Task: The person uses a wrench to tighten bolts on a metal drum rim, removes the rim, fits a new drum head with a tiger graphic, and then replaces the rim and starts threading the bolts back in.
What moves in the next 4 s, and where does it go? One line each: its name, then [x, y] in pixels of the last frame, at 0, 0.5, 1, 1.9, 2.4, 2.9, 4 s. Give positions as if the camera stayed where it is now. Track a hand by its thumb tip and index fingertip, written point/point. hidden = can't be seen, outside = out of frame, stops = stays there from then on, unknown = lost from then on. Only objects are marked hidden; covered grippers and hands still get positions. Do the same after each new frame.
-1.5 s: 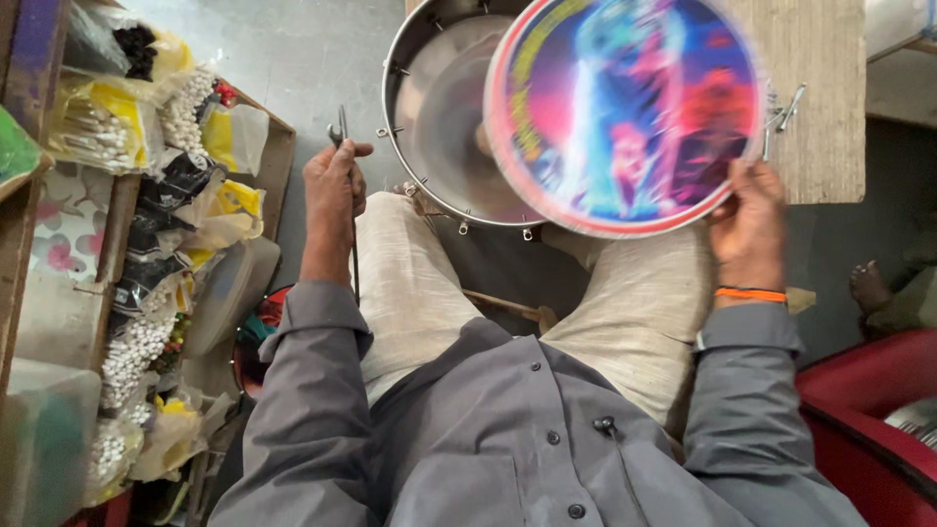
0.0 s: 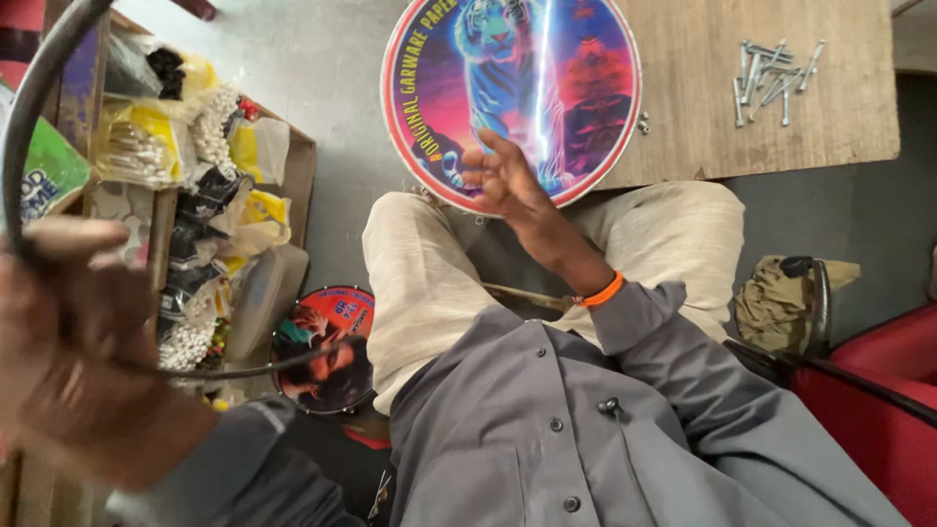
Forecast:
metal drum rim: [190, 176] [501, 72] [510, 80] [513, 77] [509, 78] [509, 78] [501, 77]
small steel wrench: hidden [349, 63] [374, 64] [379, 64] [391, 75] [540, 244] [717, 120]
small wooden table: [732, 88] [732, 88] [732, 88] [732, 88] [732, 88] [732, 88] [698, 99]
left hand: [31, 281]/[111, 278] [362, 69]/[377, 75] [383, 69]/[381, 79] [383, 70]/[380, 81] [375, 103]/[395, 103] [516, 212]/[522, 181] [415, 134]/[405, 123]
right hand: [491, 178]/[484, 125] [632, 69]/[648, 32] [634, 68]/[646, 40] [639, 74]/[649, 51] [643, 104]/[648, 80] [526, 262]/[533, 244] [791, 158]/[805, 141]

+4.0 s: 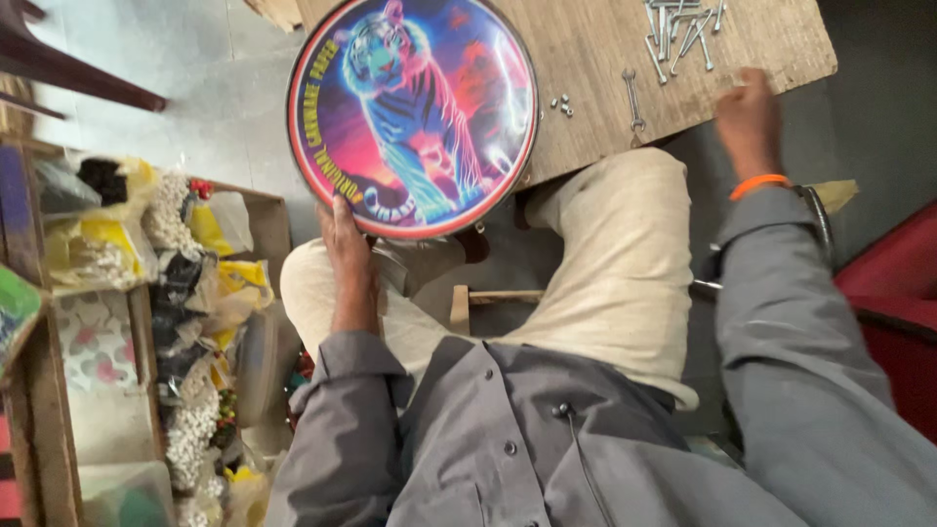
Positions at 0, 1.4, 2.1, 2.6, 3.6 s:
tiger graphic drum head: [411, 113] [389, 103] [404, 91] [388, 87] [380, 96]
metal drum rim: [411, 114] [388, 109] [405, 95] [389, 91] [380, 97]
small wooden table: [615, 66] [593, 69] [608, 59] stops
bunch of small metal nuts: [561, 105] [561, 105] [561, 105] [581, 74] [576, 77]
left hand: [338, 205]/[331, 194] [332, 190]/[312, 178] [337, 197]/[317, 187] [344, 200]/[327, 186] [307, 227]/[270, 217]
right hand: [733, 91]/[744, 68] [767, 96]/[826, 54] [563, 121]/[559, 87] [582, 93]/[575, 78] [653, 58]/[654, 61]

